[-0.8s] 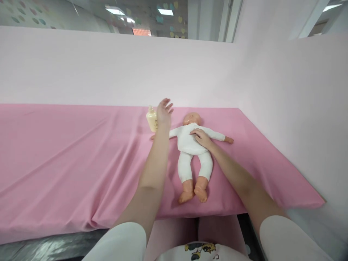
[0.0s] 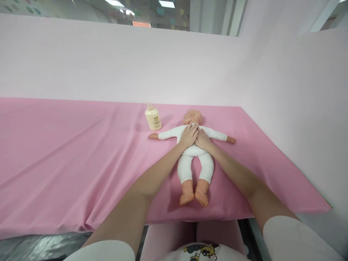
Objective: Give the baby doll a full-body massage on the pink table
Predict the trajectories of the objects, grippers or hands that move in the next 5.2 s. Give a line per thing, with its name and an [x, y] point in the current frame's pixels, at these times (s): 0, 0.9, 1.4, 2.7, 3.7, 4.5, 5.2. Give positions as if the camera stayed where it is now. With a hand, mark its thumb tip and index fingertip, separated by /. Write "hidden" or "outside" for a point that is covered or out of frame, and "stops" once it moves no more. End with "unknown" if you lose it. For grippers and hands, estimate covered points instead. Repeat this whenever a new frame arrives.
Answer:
left hand: [196, 132]/[198, 125] [193, 129]/[193, 122] [192, 129]/[193, 123] [198, 138]/[200, 130] [194, 133]/[198, 132] [196, 133]/[201, 133] [185, 129]/[185, 127]
right hand: [193, 136]/[191, 128] [190, 145]/[195, 135] [189, 140]/[187, 133] [191, 139]/[186, 128] [186, 146]/[186, 137] [190, 141]/[186, 140] [203, 131]/[205, 126]

